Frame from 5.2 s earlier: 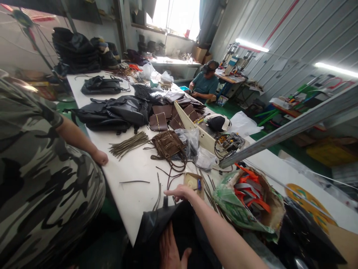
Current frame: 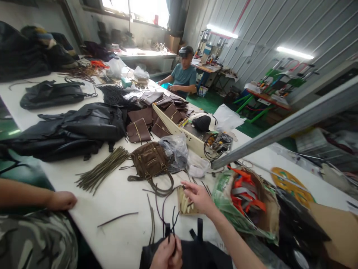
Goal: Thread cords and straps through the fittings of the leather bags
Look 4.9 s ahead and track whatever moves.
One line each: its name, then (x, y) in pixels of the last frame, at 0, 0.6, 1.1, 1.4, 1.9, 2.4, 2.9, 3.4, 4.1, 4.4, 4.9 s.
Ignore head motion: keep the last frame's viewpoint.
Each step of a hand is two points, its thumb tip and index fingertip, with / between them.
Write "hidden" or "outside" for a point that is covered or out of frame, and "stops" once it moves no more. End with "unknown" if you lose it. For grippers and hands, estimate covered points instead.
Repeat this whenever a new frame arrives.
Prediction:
bunch of dark leather cords: (171, 228) outside outside outside outside outside outside outside outside outside outside
left hand: (173, 236)/(178, 248) outside outside outside outside outside outside outside outside outside outside
right hand: (184, 191)/(182, 183) outside outside outside outside outside outside outside outside outside outside

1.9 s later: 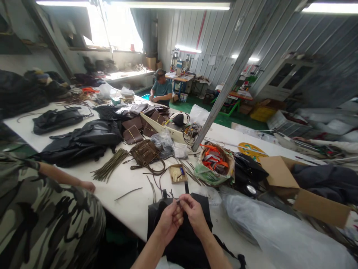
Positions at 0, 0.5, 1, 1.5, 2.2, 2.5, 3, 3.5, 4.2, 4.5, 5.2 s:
bunch of dark leather cords: (176, 201) (176, 203) (176, 197) (176, 202) (172, 201) (167, 195) (172, 185) (175, 180) (178, 172) (179, 169) (175, 171)
left hand: (177, 199)/(176, 210) (183, 211)/(185, 209) (178, 210)/(181, 208) (177, 208)/(178, 207) (173, 212)/(169, 201) (156, 196)/(158, 197) (167, 186)/(170, 184) (171, 182)/(174, 182) (173, 175)/(176, 172) (173, 172)/(176, 167) (173, 179)/(178, 173)
right hand: (181, 200)/(180, 200) (179, 194)/(174, 203) (178, 190)/(172, 194) (180, 189)/(178, 194) (180, 188)/(179, 191) (171, 191)/(171, 193) (172, 185)/(173, 184) (175, 182)/(173, 181) (176, 173)/(176, 171) (177, 171)/(178, 169) (173, 174)/(174, 172)

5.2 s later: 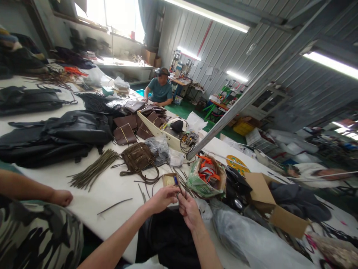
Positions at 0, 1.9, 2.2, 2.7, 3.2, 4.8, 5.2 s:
black backpack: (169, 238) (176, 237) (191, 253) (212, 242) (181, 232) (185, 243) (183, 246)
bunch of dark leather cords: (181, 191) (172, 182) (169, 174) outside (197, 242) (188, 227) (202, 234)
left hand: (179, 201)/(184, 194) (173, 180)/(175, 184) (165, 172)/(175, 179) outside (199, 243)/(197, 236) (193, 232)/(194, 227) (205, 243)/(208, 237)
right hand: (179, 195)/(177, 190) (186, 229)/(191, 249) (216, 246)/outside (216, 193)/(225, 200) (201, 208)/(197, 208) (204, 213)/(199, 206) (208, 235)/(198, 223)

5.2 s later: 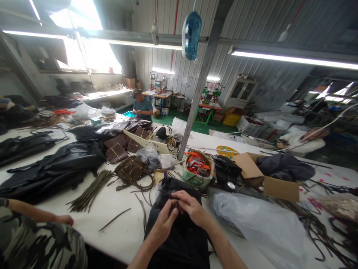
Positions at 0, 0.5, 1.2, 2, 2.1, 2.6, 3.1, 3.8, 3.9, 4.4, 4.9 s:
bunch of dark leather cords: (175, 204) (170, 204) (171, 205) (163, 206) (166, 208) (168, 212) (166, 213) (164, 208) (164, 208) (164, 205) (164, 205)
left hand: (177, 209)/(181, 206) (168, 202)/(175, 205) (168, 204)/(175, 207) (160, 205)/(168, 207) (162, 206)/(170, 208) (166, 210)/(170, 217) (165, 212)/(170, 218) (158, 207)/(166, 206) (159, 207)/(168, 205) (156, 204)/(164, 201) (159, 205)/(167, 204)
right hand: (178, 202)/(171, 197) (175, 204)/(170, 204) (173, 207)/(172, 204) (206, 220)/(213, 214) (200, 218)/(207, 212) (170, 214)/(166, 209) (168, 216)/(164, 212) (172, 205)/(168, 205) (169, 208)/(164, 211) (171, 216)/(169, 212) (197, 211)/(200, 201)

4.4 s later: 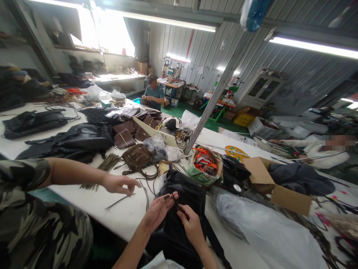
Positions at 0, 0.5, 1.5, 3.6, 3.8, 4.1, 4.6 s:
bunch of dark leather cords: (172, 199) (173, 199) (189, 209) hidden hidden hidden hidden
left hand: (164, 197)/(172, 195) (168, 199)/(176, 198) (186, 206)/(189, 211) unknown
right hand: (179, 211)/(176, 206) (205, 211)/(209, 201) (189, 213)/(190, 199) (202, 188)/(204, 191) (202, 191)/(204, 193) (200, 190)/(202, 191) (203, 185)/(204, 186)

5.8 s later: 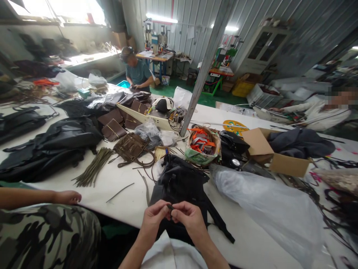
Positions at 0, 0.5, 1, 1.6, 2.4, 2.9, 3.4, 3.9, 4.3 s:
bunch of dark leather cords: (170, 208) (175, 212) (198, 200) (196, 194) (204, 189) (204, 176) (208, 163) (201, 174) (201, 164)
left hand: (169, 208)/(172, 208) (176, 210)/(178, 215) (169, 209)/(175, 196) (177, 204)/(181, 193) (177, 194)/(179, 198) (183, 193)/(186, 195) (194, 175)/(196, 179) (200, 182)/(199, 183) (201, 168)/(204, 175)
right hand: (172, 211)/(172, 209) (176, 219)/(173, 207) (196, 206)/(196, 194) (195, 198)/(193, 188) (204, 191)/(202, 186) (205, 178)/(200, 174) (215, 159)/(208, 158) (209, 160)/(204, 161) (206, 157)/(201, 158)

